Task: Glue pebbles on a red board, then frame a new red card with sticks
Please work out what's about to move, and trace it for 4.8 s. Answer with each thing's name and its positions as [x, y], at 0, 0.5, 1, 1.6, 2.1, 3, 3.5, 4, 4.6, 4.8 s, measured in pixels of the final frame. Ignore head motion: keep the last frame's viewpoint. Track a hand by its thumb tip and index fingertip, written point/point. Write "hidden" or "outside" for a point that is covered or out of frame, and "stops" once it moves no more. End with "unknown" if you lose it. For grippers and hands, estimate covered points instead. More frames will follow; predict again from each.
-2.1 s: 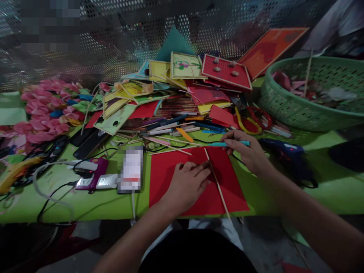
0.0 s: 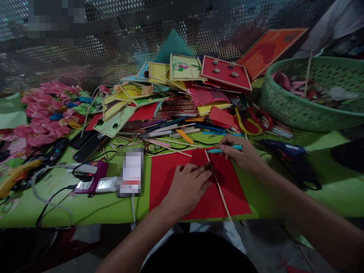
teal pen: [225, 149] [227, 154] [228, 160] [234, 170] [245, 191] [260, 217] [263, 196] [234, 180] [226, 173] [223, 151]
left hand: [210, 182]/[212, 173] [209, 182]/[213, 172] [207, 182]/[213, 170] [203, 181]/[213, 169] [205, 180]/[213, 170] [208, 181]/[213, 170] [207, 178]/[212, 172] [202, 181]/[206, 185] [198, 181]/[208, 168] [199, 177]/[198, 154]
right hand: [220, 146]/[221, 151] [220, 151]/[223, 155] [224, 157]/[226, 162] [229, 168]/[232, 173] [237, 188]/[243, 196] [248, 212]/[254, 224] [256, 191]/[252, 195] [227, 179]/[226, 182] [220, 168]/[220, 176] [217, 152]/[221, 150]

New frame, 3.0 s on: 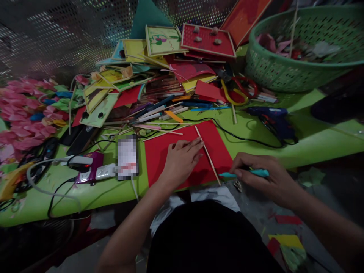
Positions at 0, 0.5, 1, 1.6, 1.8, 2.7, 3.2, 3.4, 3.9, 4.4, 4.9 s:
teal pen: [245, 174] [246, 155] [221, 148] [214, 144] [209, 123] [199, 111] [196, 112] stops
long wooden stick: [208, 155] [208, 155] [208, 155] [208, 155] [208, 155] [208, 155] [206, 162] [181, 138] [187, 128] hidden hidden
left hand: [199, 154]/[204, 143] [197, 151]/[202, 145] [193, 154]/[197, 157] [189, 155]/[197, 142] [189, 150]/[185, 129] [160, 124]/[165, 125] [175, 132]/[173, 132] [193, 150]/[188, 147] [172, 132]/[175, 128] [173, 143]/[172, 141] [173, 163]/[172, 160]
right hand: [232, 171]/[238, 179] [237, 150]/[235, 155] [212, 145]/[212, 149] [205, 137]/[207, 145] [201, 123]/[205, 121] [205, 108]/[201, 108] [205, 136]/[200, 142] [202, 132]/[200, 137] [205, 128]/[204, 133] [203, 124]/[204, 126] [245, 136]/[242, 131]

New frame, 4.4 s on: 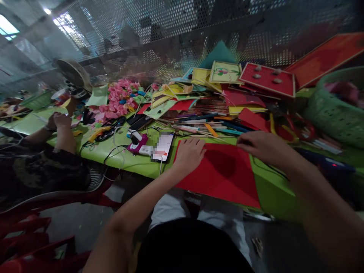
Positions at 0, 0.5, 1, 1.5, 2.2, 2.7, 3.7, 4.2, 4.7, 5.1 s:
large red card: [217, 171] [217, 171] [217, 171] [217, 171] [209, 170] [207, 174] [220, 140] [212, 135] [218, 137] [220, 137]
scissors with yellow and red handles: [286, 127] [286, 127] [286, 127] [286, 127] [286, 127] [280, 125] outside [293, 259] [261, 226] [260, 222]
left hand: [204, 148]/[203, 147] [198, 165]/[197, 162] [197, 166]/[195, 164] [198, 183]/[198, 174] [193, 187]/[204, 197] [190, 194]/[201, 202] [206, 177]/[214, 174] [200, 165]/[207, 165] [204, 169]/[212, 169] [205, 170]/[214, 170]
right hand: [238, 144]/[238, 146] [281, 169]/[280, 164] [279, 172]/[281, 168] [279, 171]/[280, 170] [305, 160]/[298, 154] [279, 128]/[290, 121] outside/[324, 220] [272, 257]/[269, 230] [244, 225]/[243, 205] [244, 221]/[243, 202]

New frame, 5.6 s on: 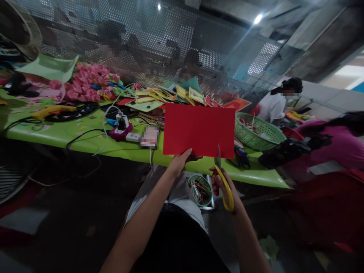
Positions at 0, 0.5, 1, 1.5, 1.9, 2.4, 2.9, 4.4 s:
left hand: [194, 147]/[197, 151] [193, 148]/[197, 151] [194, 148]/[196, 151] [193, 148]/[196, 151] [194, 147]/[196, 151] [194, 148]/[196, 152] [194, 149]/[196, 152] [196, 151]/[199, 160]

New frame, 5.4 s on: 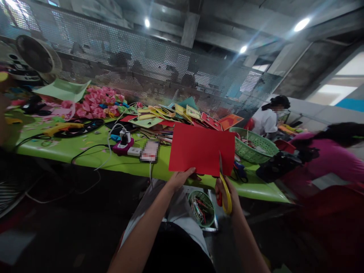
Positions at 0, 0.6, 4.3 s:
large red card: [202, 150] [201, 150] [197, 164]
scissors with yellow and red handles: hidden [222, 181] [225, 171]
left hand: [197, 167]/[199, 176] [198, 168]/[201, 176] [198, 181]/[200, 195]

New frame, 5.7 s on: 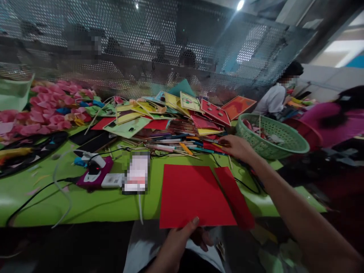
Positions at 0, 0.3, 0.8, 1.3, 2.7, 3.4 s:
large red card: [193, 196] [193, 193] [190, 188] [190, 191] [181, 185] [195, 197]
small red card scrap: [212, 146] [212, 146] [213, 145] [239, 140] hidden hidden
left hand: [196, 211]/[209, 233] [196, 211]/[210, 237] [196, 216]/[208, 234] [194, 215]/[208, 236] [196, 232]/[203, 208] [187, 195]/[185, 178]
right hand: [220, 148]/[216, 144] [215, 147]/[216, 149] [218, 148]/[217, 150] [235, 132]/[230, 132] unknown

